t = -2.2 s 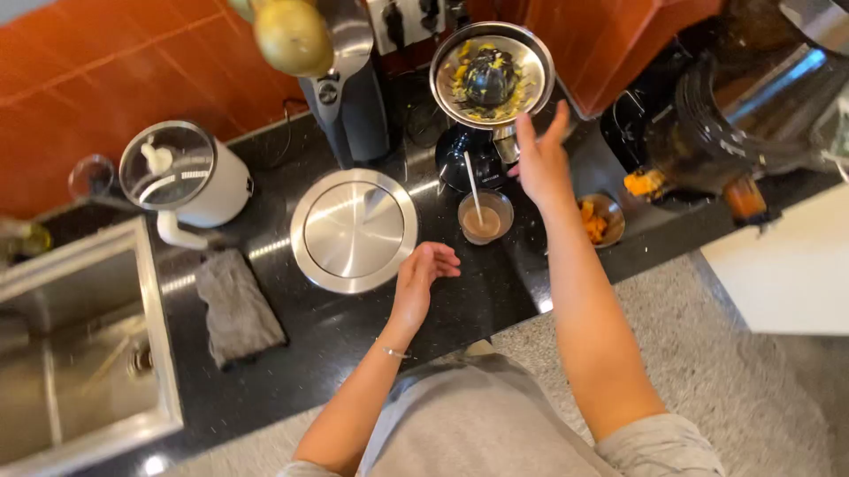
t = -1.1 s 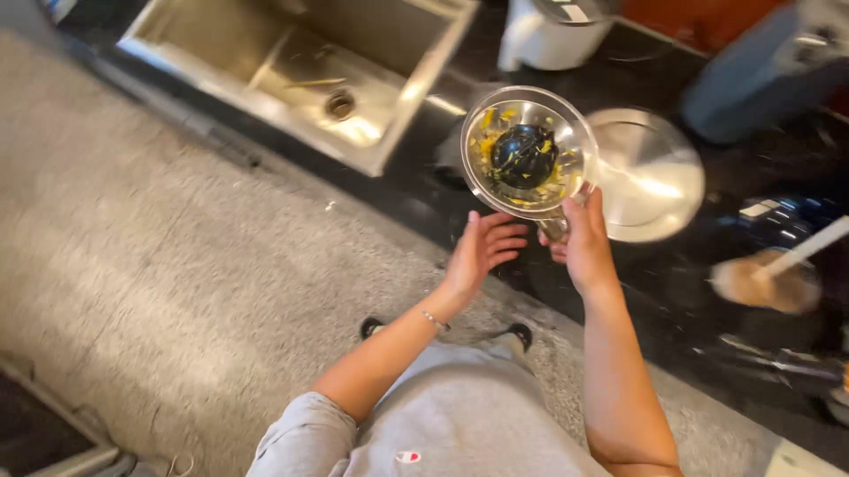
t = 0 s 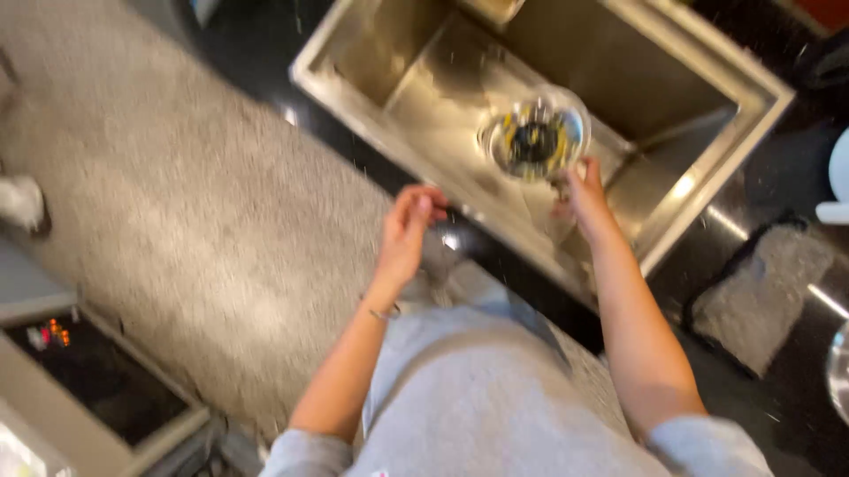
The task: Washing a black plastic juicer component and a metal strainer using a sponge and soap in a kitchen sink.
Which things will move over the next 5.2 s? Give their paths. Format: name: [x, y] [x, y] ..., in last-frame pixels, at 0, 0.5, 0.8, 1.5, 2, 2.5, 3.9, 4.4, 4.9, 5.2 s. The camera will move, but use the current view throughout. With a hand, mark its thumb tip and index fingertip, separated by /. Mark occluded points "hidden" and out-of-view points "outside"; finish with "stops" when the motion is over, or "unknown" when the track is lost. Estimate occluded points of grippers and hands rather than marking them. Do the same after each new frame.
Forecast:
metal juicer strainer bowl: [537, 135] [551, 118] [562, 109] [571, 94] [546, 125] [531, 188] [540, 179] stops
black plastic juicer cone: [533, 142] [543, 126] [556, 115] [574, 74] [523, 107] [525, 101] [458, 83] [451, 95] [493, 80] hidden
blue sponge: hidden hidden outside outside outside outside outside outside [496, 40] [480, 27]
left hand: [426, 200]/[439, 196] [545, 35]/[552, 32] outside [581, 83]/[597, 58] [528, 118]/[528, 86] [516, 68]/[536, 99] [459, 64]/[465, 74] [443, 74]/[462, 89] [484, 42]/[504, 58] [476, 50]/[515, 76]
right hand: [562, 174]/[575, 162] [557, 169]/[564, 163] [561, 162]/[573, 160] [554, 144]/[569, 144] [551, 159]/[565, 156] [552, 194]/[561, 193] outside outside [506, 67]/[513, 55] [486, 66]/[505, 50]

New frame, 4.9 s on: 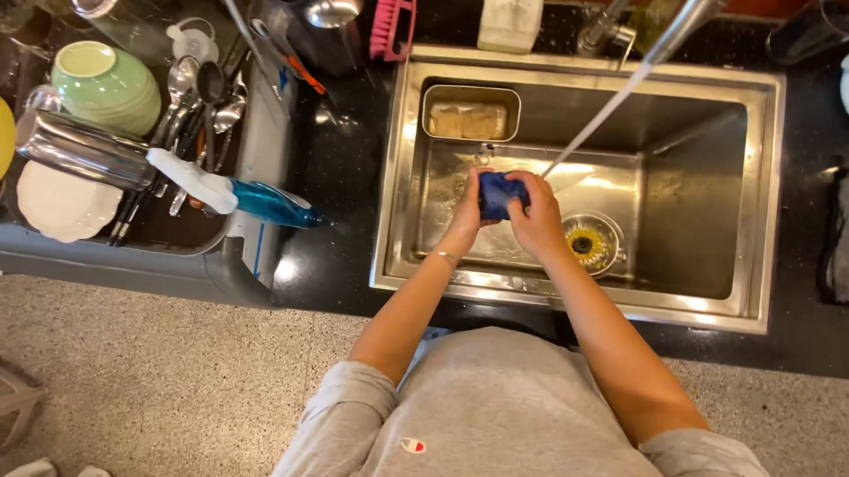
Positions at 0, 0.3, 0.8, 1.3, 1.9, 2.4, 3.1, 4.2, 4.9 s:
black plastic juicer cone: [491, 199] hidden hidden hidden hidden [498, 245] [494, 246] [507, 222] [543, 226]
blue sponge: [501, 195] [485, 194] [479, 233] [475, 247] [482, 245] [488, 227] [490, 249] [507, 227] [566, 219]
left hand: [470, 172]/[491, 173] [464, 179]/[505, 180] [484, 200]/[502, 189] [482, 235]/[490, 226] [508, 232]/[500, 226] [500, 244]/[477, 224] [470, 243]/[480, 228] [493, 210]/[502, 197] [527, 201]/[545, 188]
right hand: [508, 197]/[508, 182] [491, 205]/[501, 183] [496, 227]/[477, 211] [488, 234]/[482, 219] [495, 231]/[491, 225] [506, 209]/[496, 216] [507, 235]/[492, 230] [532, 215]/[517, 195] [588, 204]/[560, 195]

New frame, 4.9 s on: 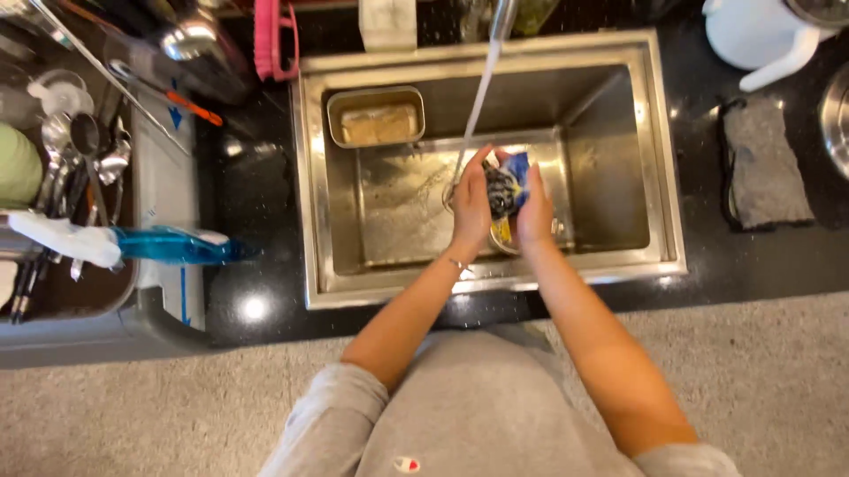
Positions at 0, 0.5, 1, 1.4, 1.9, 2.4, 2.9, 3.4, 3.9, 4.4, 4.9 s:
black plastic juicer cone: [499, 191] [496, 201] [482, 207] [499, 196] [548, 203] [561, 185] [548, 198] [511, 187] [529, 205] [520, 205] [497, 201]
blue sponge: [517, 178] [506, 187] [482, 192] [525, 184] [564, 182] [549, 172] [546, 176] [543, 181] [538, 182] [549, 191] [560, 188]
left hand: [479, 170]/[493, 155] [482, 186]/[483, 183] [463, 190]/[466, 188] [479, 176]/[491, 177] [523, 185]/[525, 177] [567, 192]/[544, 156] [559, 201]/[546, 169] [496, 174]/[499, 180] [519, 172]/[514, 194] [497, 166]/[494, 194] [451, 180]/[481, 174]
right hand: [536, 162]/[509, 160] [505, 203]/[497, 169] [488, 211]/[476, 184] [527, 212]/[521, 180] [586, 175]/[551, 162] [559, 156]/[524, 160] [522, 173]/[504, 180] [537, 193]/[532, 160] [526, 181]/[515, 159] [559, 160]/[524, 168] [590, 157]/[548, 150]

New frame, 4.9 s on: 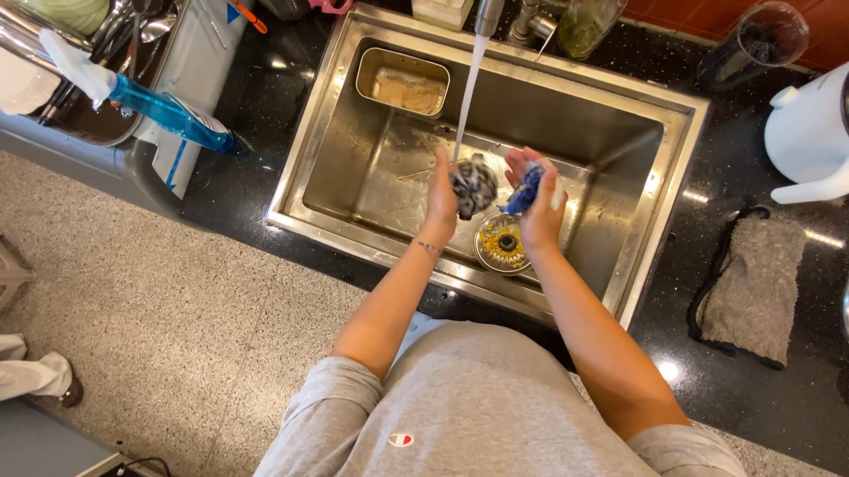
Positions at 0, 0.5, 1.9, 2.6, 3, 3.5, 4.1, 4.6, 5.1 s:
black plastic juicer cone: [472, 187] [489, 200] [484, 213] [474, 209] [472, 221] [482, 216] [479, 213] [468, 208] [471, 177]
blue sponge: [524, 191] [512, 190] [505, 198] [519, 197] [502, 222] [502, 208] [503, 208] [496, 184] [518, 183]
left hand: [432, 149]/[470, 158] [467, 155]/[490, 179] [486, 155]/[472, 196] [472, 156]/[477, 195] [479, 167]/[472, 198] [479, 167]/[471, 200] [492, 165]/[467, 200] [475, 150]/[460, 193] [459, 143]/[474, 165]
right hand: [558, 168]/[529, 152] [511, 172]/[506, 174] [508, 204]/[500, 192] [528, 188]/[519, 177] [499, 218]/[495, 217] [519, 203]/[503, 190] [495, 207]/[490, 205] [486, 192]/[492, 179] [541, 183]/[532, 169]

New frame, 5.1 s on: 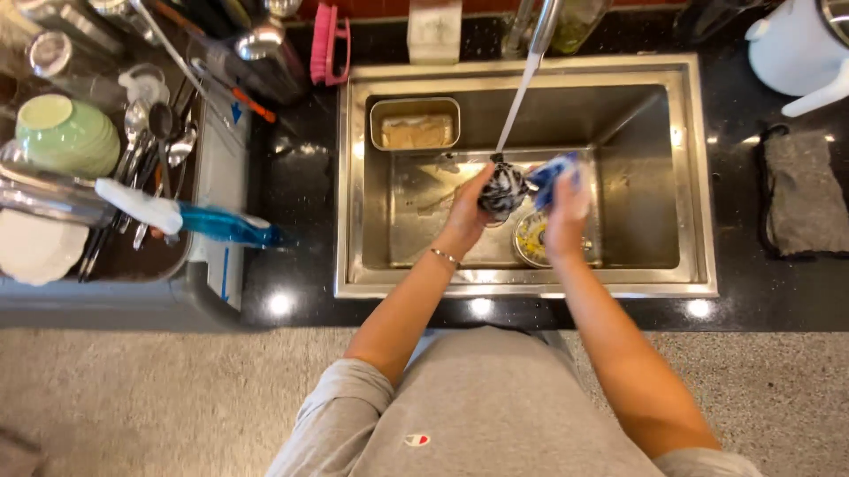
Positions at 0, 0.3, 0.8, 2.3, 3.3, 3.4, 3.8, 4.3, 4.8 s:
black plastic juicer cone: [501, 191] [524, 175] [527, 180] [524, 172] [539, 172] [544, 175] [512, 217] [516, 175] [505, 178]
blue sponge: [550, 180] [543, 188] [560, 177] [543, 190] [562, 183] [574, 167] [520, 193] [533, 185] [543, 179]
left hand: [480, 164]/[500, 179] [518, 180]/[527, 177] [516, 177]/[530, 176] [531, 195]/[525, 185] [546, 195]/[545, 202] [546, 197]/[540, 211] [497, 187]/[516, 196] [515, 197]/[512, 189] [507, 206]/[504, 193]
right hand: [575, 173]/[558, 164] [521, 197]/[540, 164] [549, 184]/[571, 143] [555, 170]/[529, 164] [593, 173]/[581, 143] [578, 171]/[587, 139] [535, 193]/[511, 180] [539, 149]/[500, 153] [561, 152]/[542, 154]

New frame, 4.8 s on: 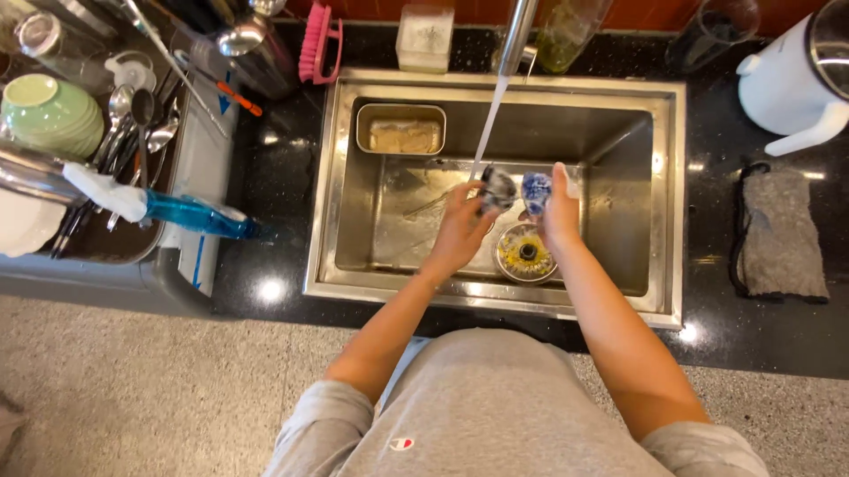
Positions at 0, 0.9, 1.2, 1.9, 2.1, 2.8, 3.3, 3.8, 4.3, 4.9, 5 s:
black plastic juicer cone: [496, 189] [488, 192] [494, 198] [488, 184] [482, 190] [483, 176] [468, 190] [471, 179] [486, 174] [486, 188] [478, 184]
blue sponge: [536, 192] [517, 196] [520, 198] [523, 182] [537, 182] [535, 230] [504, 188] [513, 200] [498, 185] [509, 175] [491, 189]
left hand: [495, 217]/[494, 204] [464, 181]/[489, 178] [466, 183]/[491, 180] [489, 188]/[490, 167] [479, 183]/[484, 176] [463, 149]/[485, 149] [445, 162]/[468, 162] [464, 159]/[460, 162] [477, 157]/[468, 155] [476, 164]/[476, 164] [472, 161]/[469, 160]
right hand: [556, 167]/[538, 167] [528, 196]/[510, 169] [530, 183]/[513, 174] [508, 184]/[519, 159] [533, 176]/[525, 167] [528, 205]/[539, 213] [486, 185]/[488, 184] [516, 190]/[528, 175] [491, 199]/[493, 188] [506, 177]/[508, 172] [492, 199]/[488, 190]

